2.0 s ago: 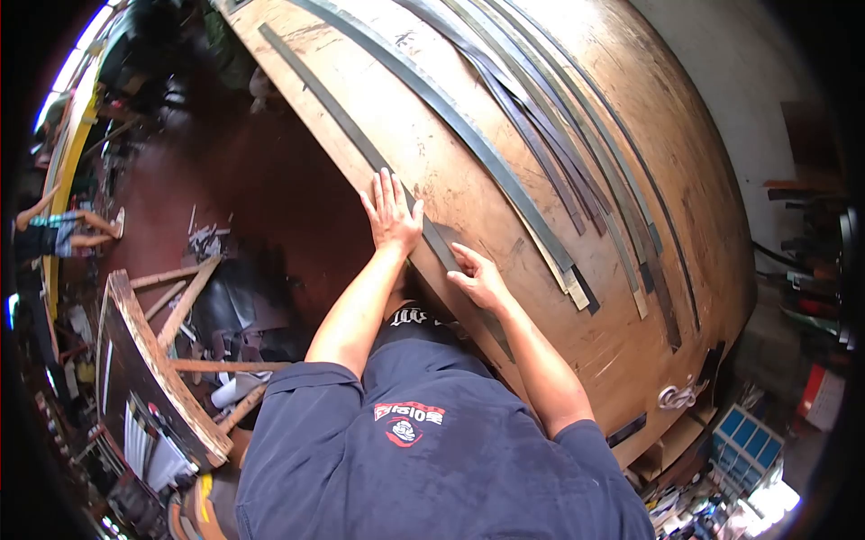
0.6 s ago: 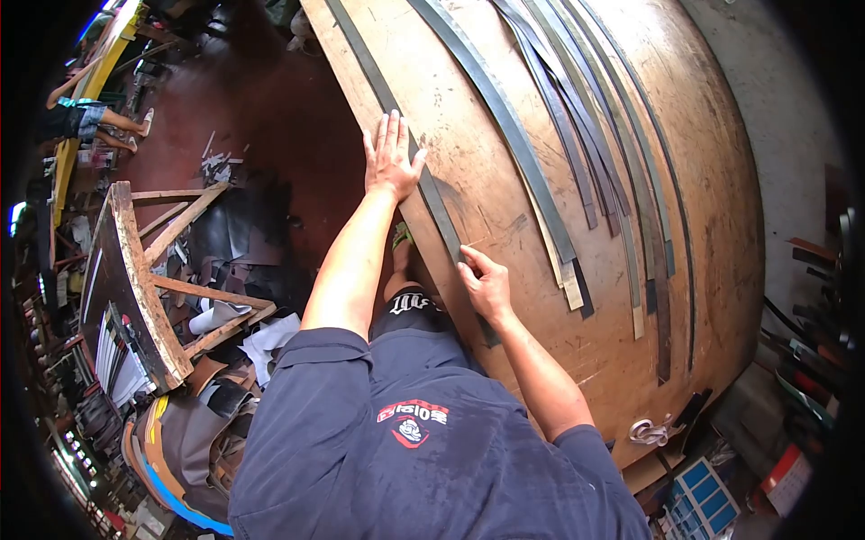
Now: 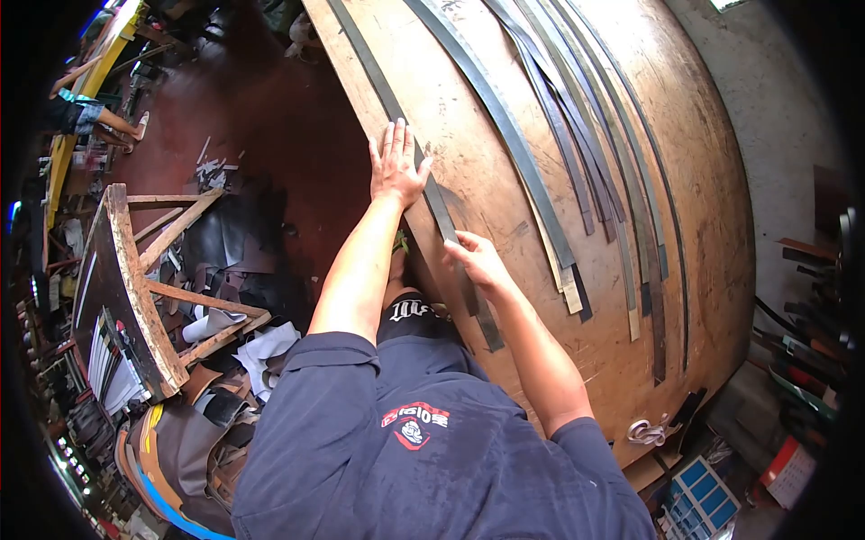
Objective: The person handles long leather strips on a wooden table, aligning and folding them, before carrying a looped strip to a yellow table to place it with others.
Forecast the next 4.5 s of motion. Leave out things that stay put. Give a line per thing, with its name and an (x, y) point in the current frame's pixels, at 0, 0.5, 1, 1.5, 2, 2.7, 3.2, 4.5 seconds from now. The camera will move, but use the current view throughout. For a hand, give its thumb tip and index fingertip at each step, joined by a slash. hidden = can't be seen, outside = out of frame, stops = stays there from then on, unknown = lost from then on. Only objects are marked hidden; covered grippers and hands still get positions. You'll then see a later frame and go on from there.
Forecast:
olive green leather strip: (423, 170) (424, 173) (423, 176) (424, 175) (422, 173) (407, 136) (405, 131) (437, 196)
right hand: (445, 245)/(444, 239) (452, 245)/(451, 234) (456, 250)/(464, 240) (456, 250)/(464, 240) (455, 249)/(463, 241) (456, 249)/(463, 239) (453, 256)/(465, 239) (479, 291)/(482, 274)

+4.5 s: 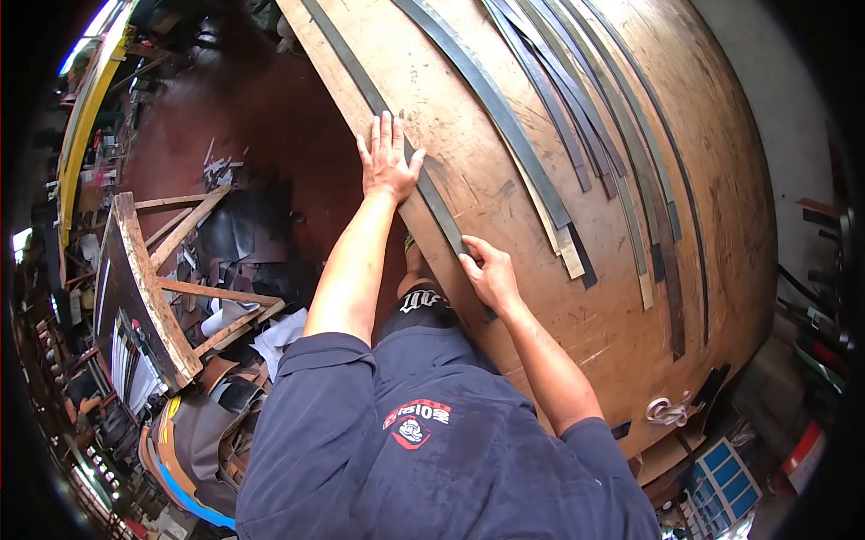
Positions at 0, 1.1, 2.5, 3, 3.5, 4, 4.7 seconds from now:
left hand: (421, 151)/(395, 117) (421, 151)/(395, 118) (448, 244)/(466, 235) (453, 253)/(469, 245) (453, 252)/(469, 245) (456, 266)/(472, 258) (458, 268)/(473, 260)
right hand: (464, 256)/(467, 238) (462, 256)/(467, 242) (469, 275)/(479, 265) (474, 274)/(480, 265) (497, 282)/(503, 280) (488, 311)/(495, 306) (461, 304)/(477, 286)

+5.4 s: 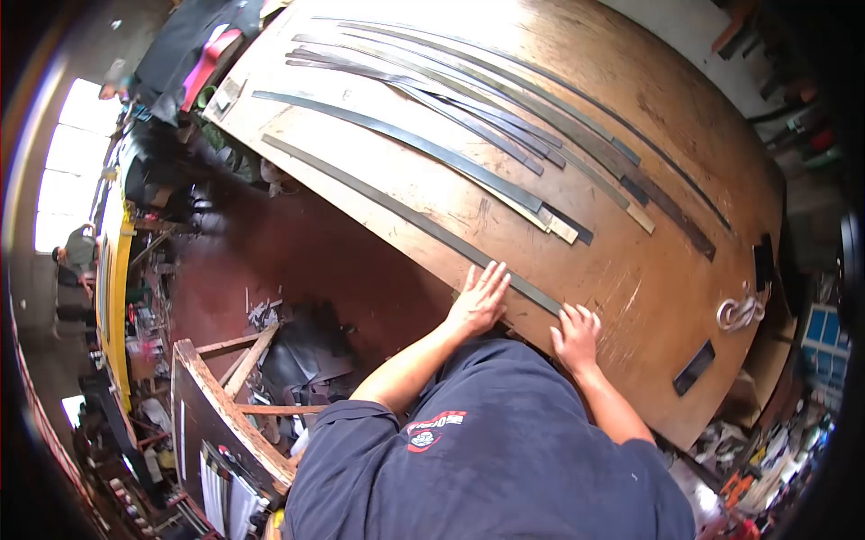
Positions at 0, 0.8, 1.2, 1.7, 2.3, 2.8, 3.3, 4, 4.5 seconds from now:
olive green leather strip: (416, 219) (426, 223) (367, 184) (367, 184) (367, 184) (466, 248) (467, 252) (442, 129) (385, 13)
left hand: (503, 310)/(507, 276) (450, 263)/(441, 221) (337, 175)/(317, 159) (299, 148)/(282, 141) (418, 252)/(422, 217) (436, 257)/(440, 225) (474, 277)/(485, 252) (298, 87)/(304, 70) (308, 33)/(306, 16)
right hand: (553, 332)/(563, 311) (554, 343)/(581, 311) (551, 337)/(581, 309) (545, 319)/(578, 303) (481, 292)/(512, 269) (551, 321)/(575, 306) (554, 320)/(561, 310) (672, 309)/(674, 304) (630, 195)/(666, 162)

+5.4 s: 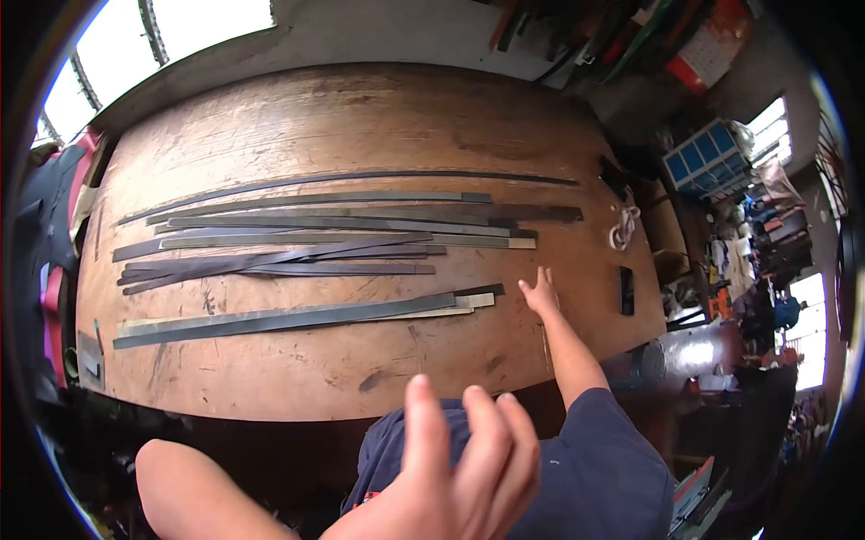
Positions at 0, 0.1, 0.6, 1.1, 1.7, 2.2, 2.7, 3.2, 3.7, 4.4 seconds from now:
olive green leather strip: (354, 224) (354, 224) (362, 212) (322, 218) (299, 205) stops
dark teal leather strip: (284, 321) (284, 321) (284, 321) (284, 321) (284, 321) (250, 320) (242, 325) (282, 366) (271, 381) (309, 361)
dark brown leather strip: (281, 256) (281, 256) (281, 256) (281, 256) (281, 256) (281, 256) (281, 256) (281, 256) (281, 256) (247, 252)
left hand: (484, 481)/(508, 426) (538, 447)/(546, 402) (360, 465)/(343, 465) (402, 501)/(397, 507) (310, 421)/(303, 422) (281, 362)/(272, 354) (290, 339)/(307, 342) (196, 369)/(195, 368) (192, 382)/(176, 388) (202, 370)/(181, 375)
right hand: (519, 282)/(541, 265) (524, 264)/(545, 249) (469, 228)/(486, 213) (466, 220)/(479, 201) (503, 275)/(507, 264) (403, 321)/(399, 305) (393, 324)/(389, 308) (492, 363)/(493, 342) (508, 359)/(510, 347) (331, 260)/(325, 244)

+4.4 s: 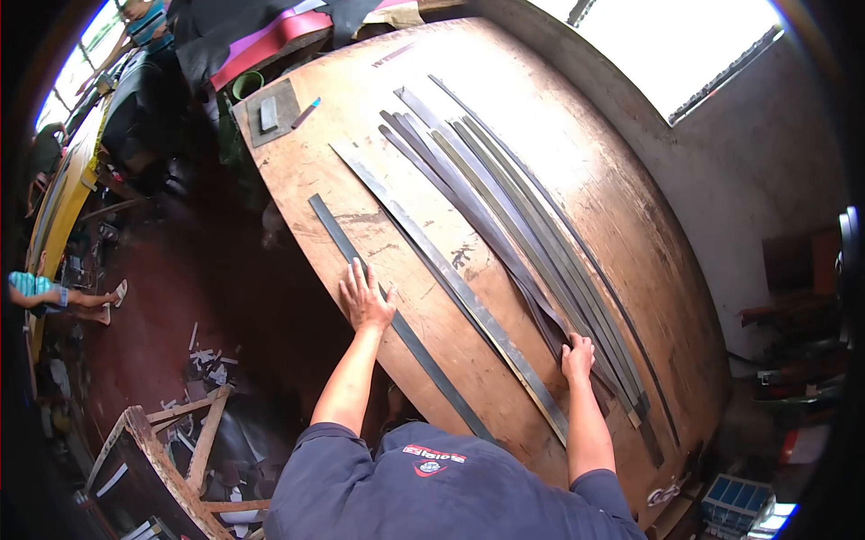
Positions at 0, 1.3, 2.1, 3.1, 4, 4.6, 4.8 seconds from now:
dark brown leather strip: (500, 243) (514, 244) (456, 331) (479, 375) stops
pale grey leather strip: (462, 289) (462, 289) (462, 289) (462, 289) (462, 289) (462, 289) (493, 317)
left hand: (393, 287)/(367, 263) (484, 210)/(488, 217) (394, 198)/(388, 192) (458, 405)/(445, 375) (448, 512)/(455, 489) unknown
right hand: (564, 348)/(573, 335) (596, 362)/(607, 348) (562, 482)/(568, 477) (573, 416)/(590, 401) (560, 452)/(575, 439) (570, 453)/(578, 445) (578, 449)/(580, 443)

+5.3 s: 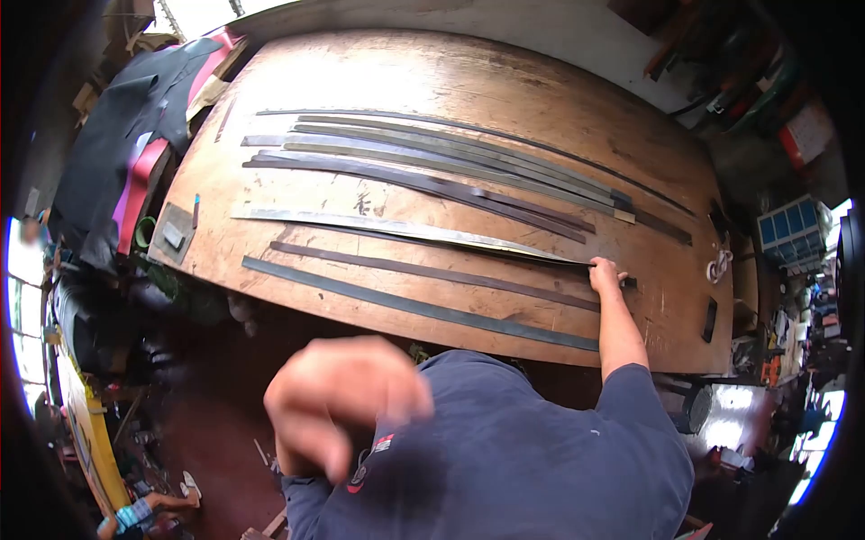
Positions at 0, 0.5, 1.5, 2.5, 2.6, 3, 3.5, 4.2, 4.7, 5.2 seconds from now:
pale grey leather strip: (430, 234) (430, 241) (432, 254) (433, 258) (432, 258) (439, 273) stops
dark brown leather strip: (423, 182) (423, 182) (423, 182) (423, 182) (423, 182) (434, 195) (445, 195) (454, 191) (497, 187) (533, 179)
dark brown leather strip: (415, 188) (415, 188) (415, 188) (415, 188) (415, 188) (415, 188) (450, 204) (553, 146) (514, 191) (514, 191)
left hand: (369, 432)/(405, 403) (467, 276)/(463, 256) (497, 249)/(495, 242) (502, 255)/(500, 246) (505, 255)/(500, 244) (517, 228)/(517, 209) (517, 229)/(518, 217) (661, 298)/(660, 294) (550, 183)/(534, 179) (568, 194)/(563, 202)
right hand: (590, 268)/(590, 262) (581, 260)/(581, 256) (578, 258)/(582, 254) (569, 256)/(577, 244) (564, 233)/(569, 220) (559, 215)/(556, 210) (558, 207)/(557, 208) (554, 208)/(556, 213) (575, 191)/(576, 197) (654, 305)/(618, 279)

